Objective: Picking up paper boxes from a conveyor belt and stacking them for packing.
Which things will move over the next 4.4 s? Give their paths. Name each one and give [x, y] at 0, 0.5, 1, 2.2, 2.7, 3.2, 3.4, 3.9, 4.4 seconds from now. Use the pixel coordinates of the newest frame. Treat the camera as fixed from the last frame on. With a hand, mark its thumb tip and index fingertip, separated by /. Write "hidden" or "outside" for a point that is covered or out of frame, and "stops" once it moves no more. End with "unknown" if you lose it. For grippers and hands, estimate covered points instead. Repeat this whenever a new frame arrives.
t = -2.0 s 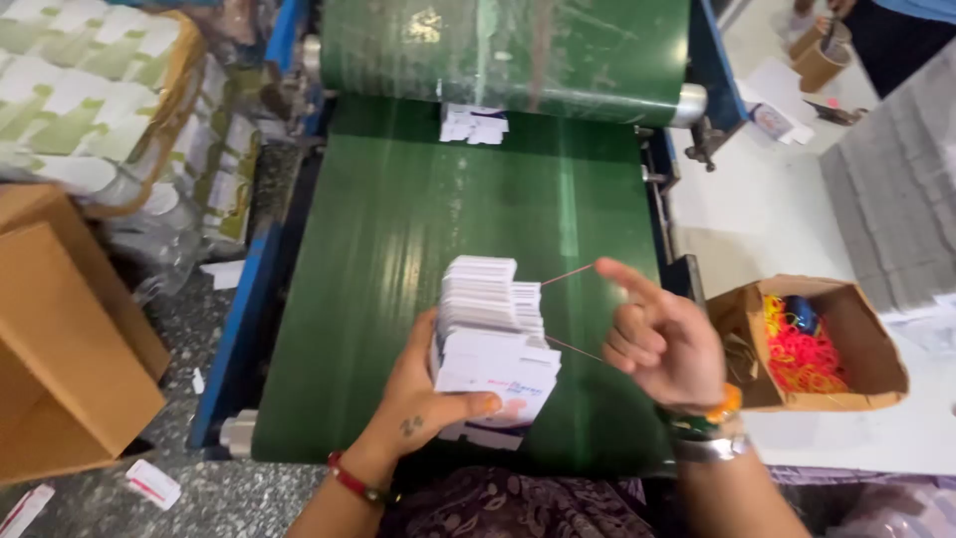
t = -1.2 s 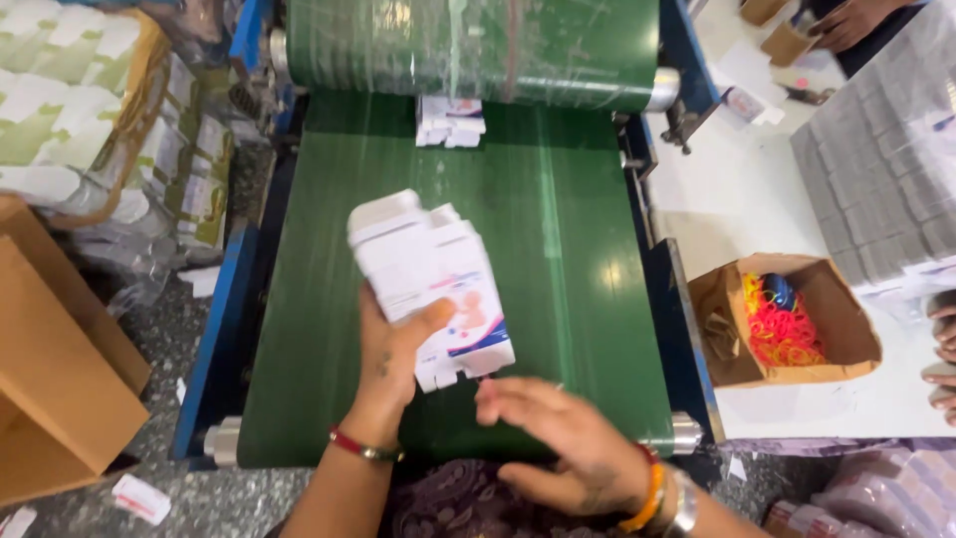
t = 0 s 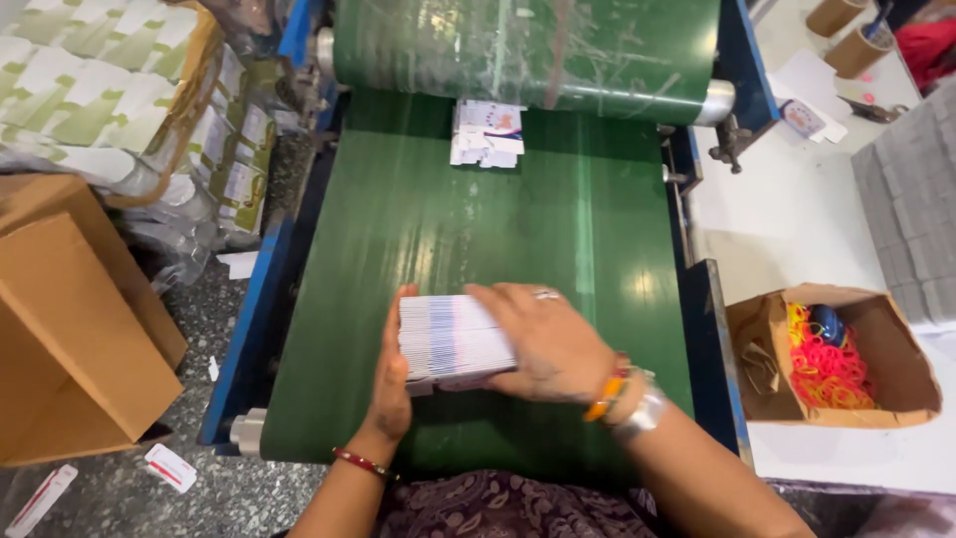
banded stack of flat white paper boxes: [460, 339] [720, 351] outside hidden hidden hidden hidden hidden hidden
left hand: [397, 358]/[404, 294] [405, 346]/[401, 309] [453, 351]/[436, 304] unknown
right hand: [489, 382]/[471, 286] [731, 399]/[803, 334] [913, 485]/outside unknown

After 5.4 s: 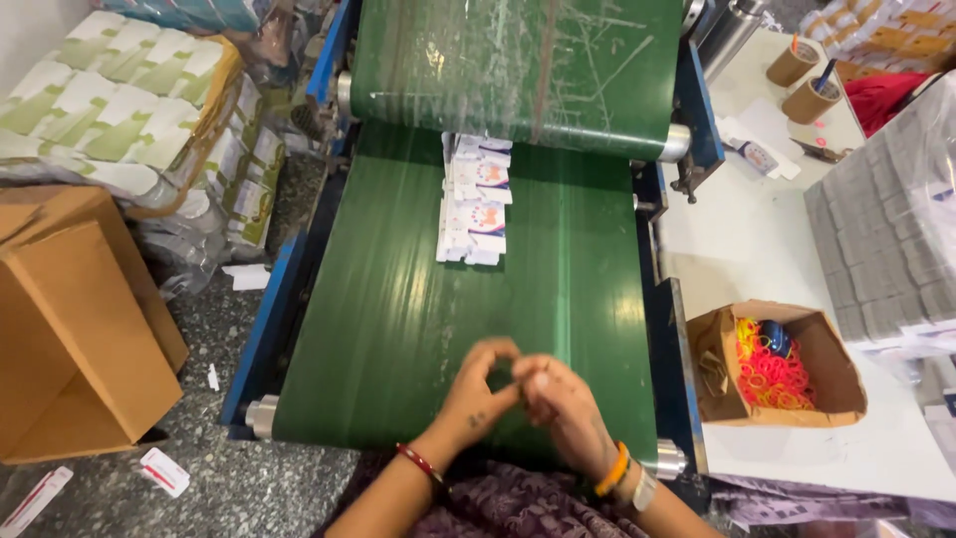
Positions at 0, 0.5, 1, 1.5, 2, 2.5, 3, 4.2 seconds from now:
loose stack of flat white printed paper boxes: [474, 214] [482, 227] [481, 242] [492, 273] [548, 297] [552, 323] [517, 356] [509, 369]
left hand: [519, 383]/[512, 354] [449, 215]/[455, 222] [473, 208]/[451, 226] [485, 258]/[460, 253] [521, 344]/[510, 309] [517, 355]/[505, 329] [495, 368]/[498, 354] [481, 341]/[476, 294]
right hand: [542, 378]/[523, 375] [525, 200]/[515, 219] [493, 224]/[518, 217] [503, 282]/[520, 271] [551, 339]/[565, 295] [584, 361]/[619, 301] [699, 294]/[706, 293] [526, 367]/[522, 350]

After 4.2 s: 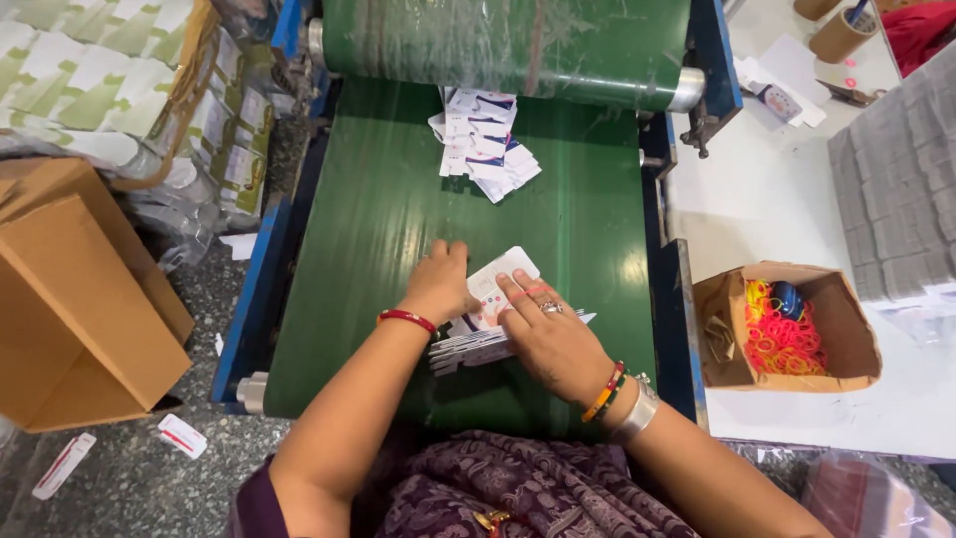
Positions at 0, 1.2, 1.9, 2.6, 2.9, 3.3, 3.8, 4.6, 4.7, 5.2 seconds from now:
loose stack of flat white printed paper boxes: [493, 341] [566, 319] [497, 314] [486, 346] [490, 352] [478, 345] [504, 310] [493, 311] [487, 329] [455, 333]
left hand: [473, 306]/[468, 257] [457, 118]/[466, 117] [458, 302]/[461, 282] [446, 265]/[419, 250] [488, 286]/[467, 252] [493, 262]/[515, 224] [491, 347]/[486, 298] [500, 339]/[502, 298] [491, 337]/[497, 307] [356, 349]/[362, 335]
right hand: [513, 337]/[509, 319] [591, 343]/[609, 307] [526, 327]/[516, 296] [506, 358]/[484, 317] [503, 360]/[483, 324] [493, 349]/[474, 320] [515, 335]/[505, 266] [534, 323]/[584, 224] [515, 349]/[519, 261] [489, 343]/[483, 301]

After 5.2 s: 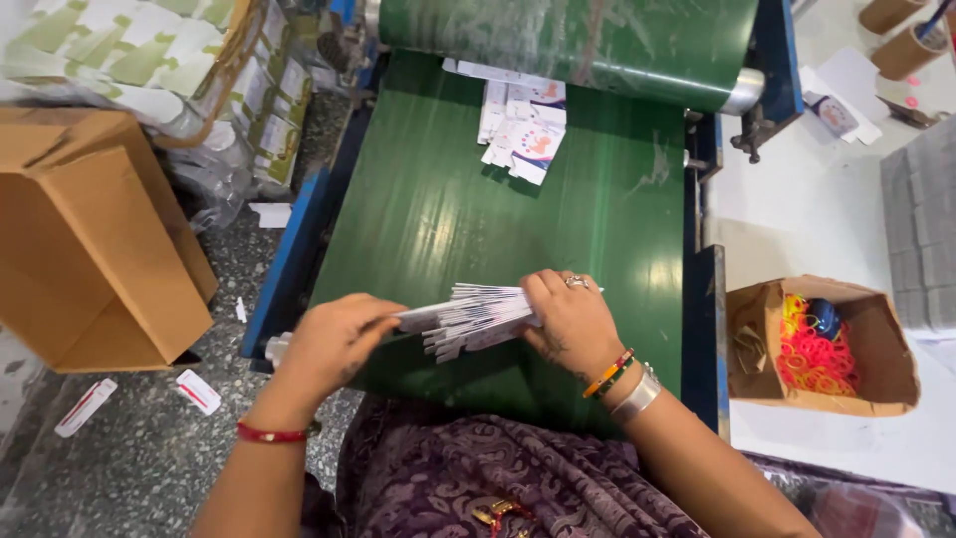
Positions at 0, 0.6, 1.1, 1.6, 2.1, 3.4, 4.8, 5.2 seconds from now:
loose stack of flat white printed paper boxes: [490, 315] [482, 324] [589, 316] [622, 336] [599, 333] [549, 287] [581, 298] [565, 297]
left hand: [392, 322]/[398, 309] [454, 293]/[476, 290] [472, 173]/[441, 165] [536, 139]/[472, 116] [534, 233]/[540, 188] [509, 315]/[527, 254] [475, 135]/[477, 140] [432, 193]/[426, 179]
right hand: [522, 330]/[521, 286] [500, 339]/[510, 284] [606, 341]/[622, 315] [642, 369]/[650, 324] [626, 362]/[623, 316] [668, 262]/[689, 205] [588, 326]/[613, 293] [586, 324]/[595, 286]

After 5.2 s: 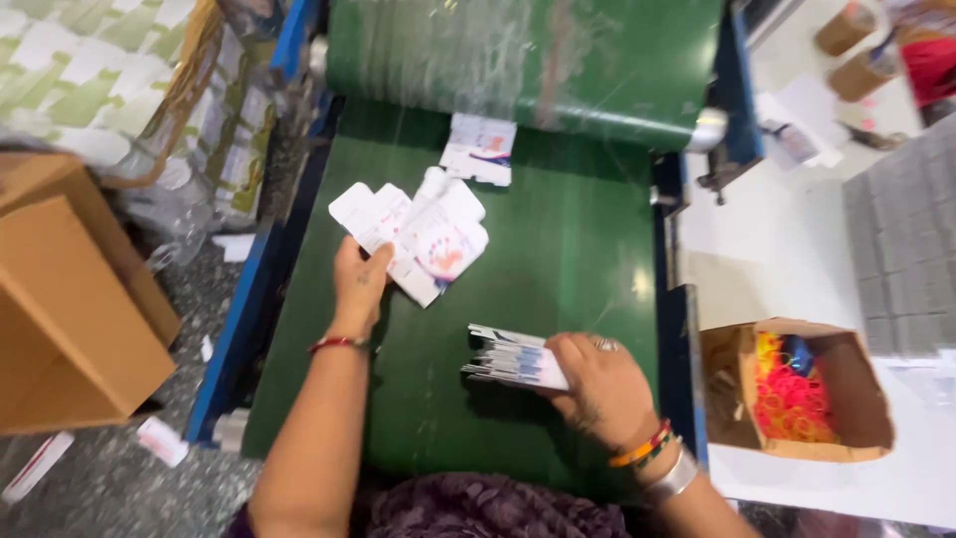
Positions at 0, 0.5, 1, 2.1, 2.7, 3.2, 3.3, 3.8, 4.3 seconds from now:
loose stack of flat white printed paper boxes: [523, 360] [457, 369] [462, 362] [479, 342] [441, 364] [562, 341] [563, 346] [540, 375] [478, 355]
left hand: [387, 245]/[380, 230] [433, 330]/[424, 328] [417, 321]/[423, 310] [459, 378]/[460, 310] [437, 335]/[441, 308] [435, 186]/[443, 187] [442, 184]/[447, 184] [406, 259]/[400, 242] [352, 323]/[351, 308]
right hand: [544, 388]/[552, 348] [482, 395]/[480, 345] [480, 388]/[482, 345] [494, 370]/[495, 288] [467, 388]/[455, 317] [569, 374]/[596, 328] [563, 372]/[597, 330] [565, 400]/[563, 346] [505, 386]/[491, 329]

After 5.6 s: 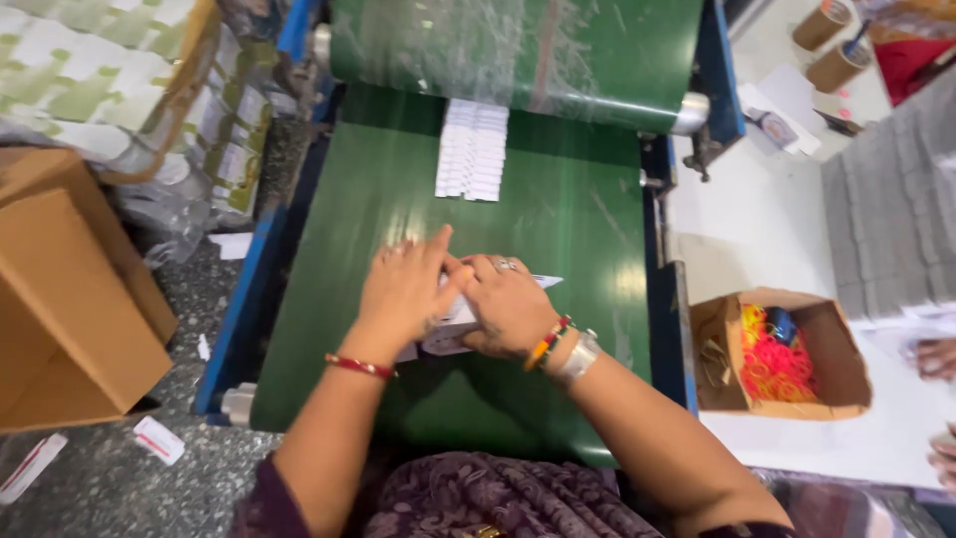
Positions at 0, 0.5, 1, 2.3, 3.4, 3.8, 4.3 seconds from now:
loose stack of flat white printed paper boxes: [460, 311] [554, 324] [562, 341] [496, 320] [464, 334] [454, 313] [472, 320]
left hand: [465, 274]/[443, 230] [423, 214]/[439, 227] [452, 127]/[460, 137] [485, 299]/[501, 274] [457, 352]/[447, 263] [462, 316]/[429, 221] [449, 344]/[470, 272]
right hand: [464, 344]/[446, 262] [548, 357]/[574, 295] [577, 376]/[580, 305] [508, 361]/[504, 277] [485, 367]/[482, 283] [480, 348]/[477, 267] [501, 327]/[508, 269]

